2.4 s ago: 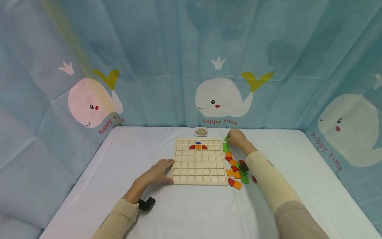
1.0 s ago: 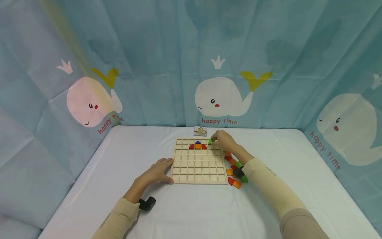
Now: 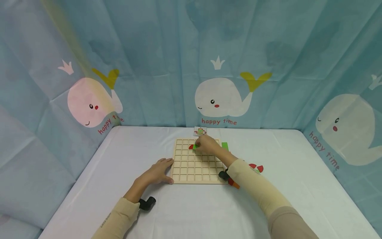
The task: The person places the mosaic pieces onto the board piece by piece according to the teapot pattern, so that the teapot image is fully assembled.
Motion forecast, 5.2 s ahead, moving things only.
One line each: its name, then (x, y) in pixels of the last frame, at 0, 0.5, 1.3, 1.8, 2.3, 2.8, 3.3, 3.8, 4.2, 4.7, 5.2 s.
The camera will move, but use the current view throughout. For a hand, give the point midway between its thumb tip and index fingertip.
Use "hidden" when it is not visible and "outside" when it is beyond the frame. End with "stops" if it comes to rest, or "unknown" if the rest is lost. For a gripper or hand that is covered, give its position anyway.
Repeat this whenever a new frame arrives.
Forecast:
right hand: (192, 149) (188, 152) (186, 151) (186, 151) (201, 143) (218, 142) (224, 145) (225, 145) (225, 144) (223, 142) (216, 144)

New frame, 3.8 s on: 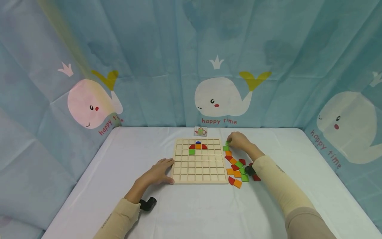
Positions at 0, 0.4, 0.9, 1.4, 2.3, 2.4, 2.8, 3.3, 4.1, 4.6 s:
green square mosaic tile: (227, 143) (228, 143) (226, 142) (220, 142) (207, 147) (205, 147) (199, 150) stops
right hand: (225, 144) (225, 144) (223, 142) (216, 144) (202, 149) (200, 150) (195, 152) (194, 153) (196, 151) (211, 144)

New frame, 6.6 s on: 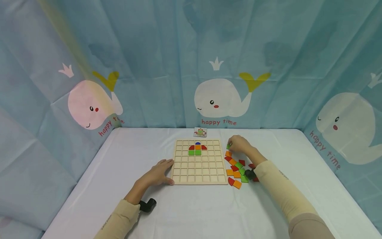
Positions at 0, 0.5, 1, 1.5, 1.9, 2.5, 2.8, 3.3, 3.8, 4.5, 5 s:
green square mosaic tile: (229, 147) (228, 146) (223, 146) (213, 145) (206, 149) (204, 152) stops
right hand: (226, 149) (225, 148) (219, 147) (209, 147) (201, 151) (200, 153) (200, 154) (202, 148) (215, 147) (223, 156) (225, 156)

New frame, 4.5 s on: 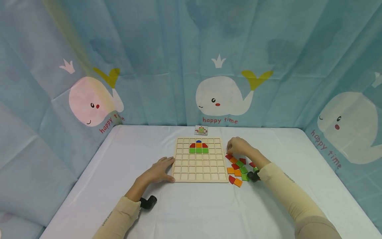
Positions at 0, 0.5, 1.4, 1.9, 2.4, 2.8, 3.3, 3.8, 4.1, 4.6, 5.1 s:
orange square mosaic tile: (230, 153) (231, 152) (231, 151) (229, 150) (223, 149) (217, 149) (208, 150) (201, 150) (197, 153) (192, 155) (191, 156)
right hand: (224, 154) (226, 155) (227, 155) (225, 152) (219, 152) (212, 151) (204, 151) (196, 153) (192, 154) (189, 158) (189, 158)

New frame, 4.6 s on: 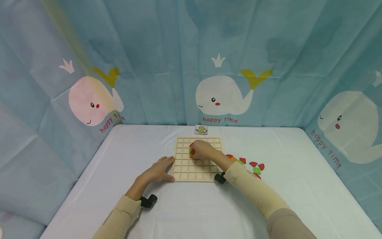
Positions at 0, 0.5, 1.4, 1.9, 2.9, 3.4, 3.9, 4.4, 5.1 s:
right hand: (189, 157) (189, 158) (197, 152) (217, 152) (235, 166) (235, 166) (237, 164) (238, 164) (236, 161)

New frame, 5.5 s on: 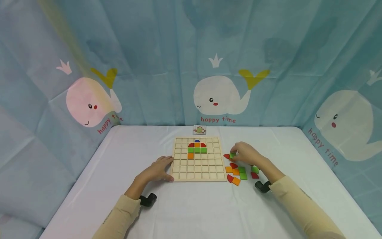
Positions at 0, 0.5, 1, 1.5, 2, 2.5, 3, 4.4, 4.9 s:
green square mosaic tile: (232, 156) (221, 152) (209, 150) (201, 153) (196, 155) stops
right hand: (227, 158) (216, 154) (204, 153) (196, 155) (192, 157) (193, 157) (192, 157) (230, 159) (229, 161)

